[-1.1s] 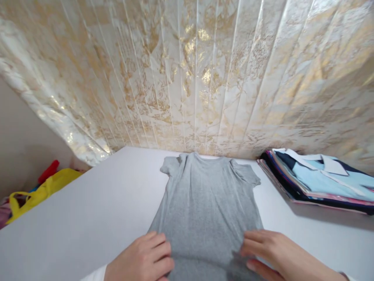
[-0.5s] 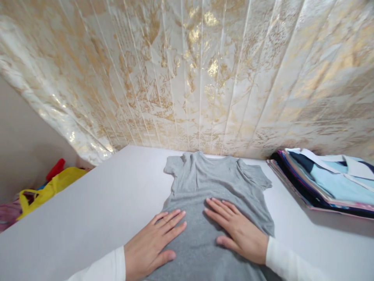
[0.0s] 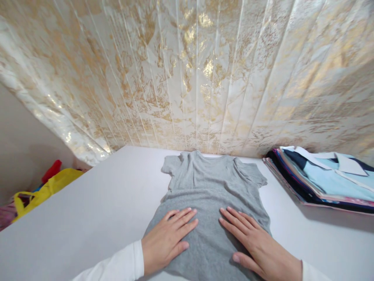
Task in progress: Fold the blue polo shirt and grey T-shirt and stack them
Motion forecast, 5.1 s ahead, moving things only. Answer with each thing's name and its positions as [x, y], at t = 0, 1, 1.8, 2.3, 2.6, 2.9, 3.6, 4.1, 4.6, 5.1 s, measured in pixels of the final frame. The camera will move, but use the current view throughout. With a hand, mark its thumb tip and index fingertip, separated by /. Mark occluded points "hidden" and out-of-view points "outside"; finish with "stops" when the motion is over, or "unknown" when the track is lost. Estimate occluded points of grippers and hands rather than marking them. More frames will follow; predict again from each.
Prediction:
grey T-shirt: [210, 209] [209, 207] [208, 206] [208, 206] [208, 206] [209, 205] [212, 205] [212, 204] [209, 200] [209, 200]
left hand: [191, 247]/[202, 225] [182, 256]/[184, 259] [190, 258]/[203, 250] [201, 271]/[204, 259] [209, 257]/[202, 259] [233, 274]/[223, 271] [203, 237]/[211, 228] [194, 265]/[190, 250] [194, 269]/[186, 256] [189, 230]/[190, 238]
right hand: [234, 259]/[219, 225] [193, 191]/[192, 193] [202, 184]/[203, 186] [201, 181]/[201, 183] [203, 182]/[202, 183] [219, 189]/[219, 188] [239, 255]/[231, 226] [217, 243]/[204, 232] [196, 213]/[196, 215] [192, 188]/[193, 189]

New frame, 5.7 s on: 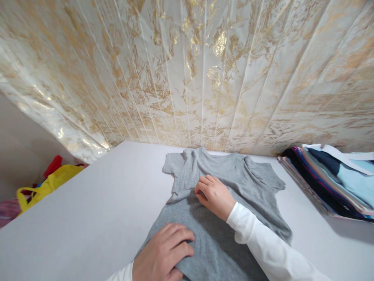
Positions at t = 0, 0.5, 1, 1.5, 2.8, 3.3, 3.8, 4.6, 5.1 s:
grey T-shirt: [217, 208] [218, 208] [215, 209] [217, 210] [221, 217] [220, 218] [218, 221] [215, 209] [218, 209]
left hand: [174, 263]/[194, 259] [166, 268]/[193, 252] [166, 265]/[190, 250] [172, 275]/[176, 266] outside outside/[196, 258] outside/[224, 262] [241, 280]/[232, 269] [231, 273]/[240, 262]
right hand: [197, 195]/[197, 195] [195, 201]/[195, 200] [196, 192]/[195, 195] [199, 197]/[193, 195] outside outside/[211, 265] [264, 247]/[250, 235] [233, 191]/[231, 196] [251, 250]/[243, 223]

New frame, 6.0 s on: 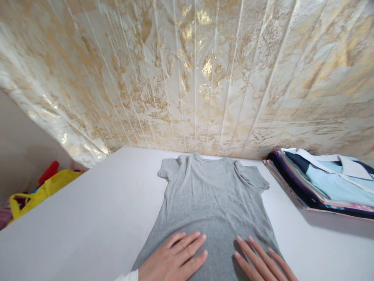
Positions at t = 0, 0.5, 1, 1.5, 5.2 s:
grey T-shirt: [210, 212] [206, 203] [205, 195] [203, 192] [208, 196]

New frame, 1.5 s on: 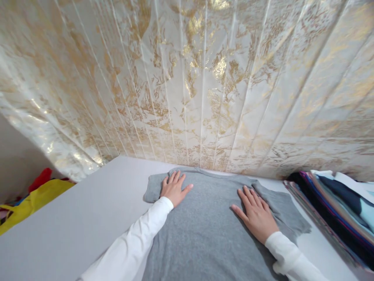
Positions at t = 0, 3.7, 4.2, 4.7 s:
grey T-shirt: [210, 225] [218, 239] [218, 240] [220, 243]
right hand: [234, 209]/[239, 193] [172, 204]/[165, 208] [172, 196]/[170, 193] [172, 205]/[163, 192]

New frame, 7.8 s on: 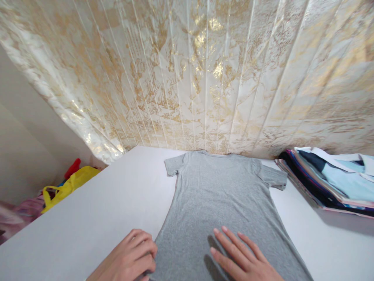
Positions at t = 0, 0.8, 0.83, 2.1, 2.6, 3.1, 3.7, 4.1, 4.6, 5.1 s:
grey T-shirt: [221, 211] [221, 211] [221, 210] [219, 205] [217, 202] [218, 197] [222, 195] [222, 195] [223, 196] [223, 191]
left hand: [144, 272]/[152, 280] outside/[259, 265] outside/[263, 265] unknown
right hand: outside/[210, 252] [263, 263]/[248, 230] [264, 262]/[249, 230] [219, 197]/[212, 182] [196, 179]/[194, 168] [220, 182]/[218, 170] [236, 173]/[238, 165] [236, 172]/[240, 164] [255, 164]/[252, 161] [260, 165]/[256, 165]

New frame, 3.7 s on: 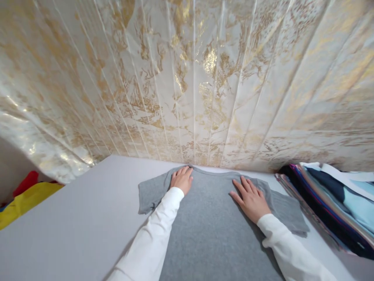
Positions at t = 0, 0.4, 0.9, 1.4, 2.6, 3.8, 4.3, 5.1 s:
grey T-shirt: [215, 226] [215, 226] [216, 226] [216, 217] [212, 220] [212, 246] [209, 232] [216, 212]
left hand: [193, 178]/[192, 171] [196, 179]/[195, 171] [217, 193]/[212, 179] [243, 174]/[241, 169] [254, 191]/[253, 188] unknown
right hand: [232, 193]/[234, 181] [232, 192]/[236, 180] [253, 180]/[250, 175] [260, 183]/[255, 181] [253, 178]/[252, 174] [209, 231]/[200, 209] [216, 204]/[216, 186] [197, 177]/[188, 171]

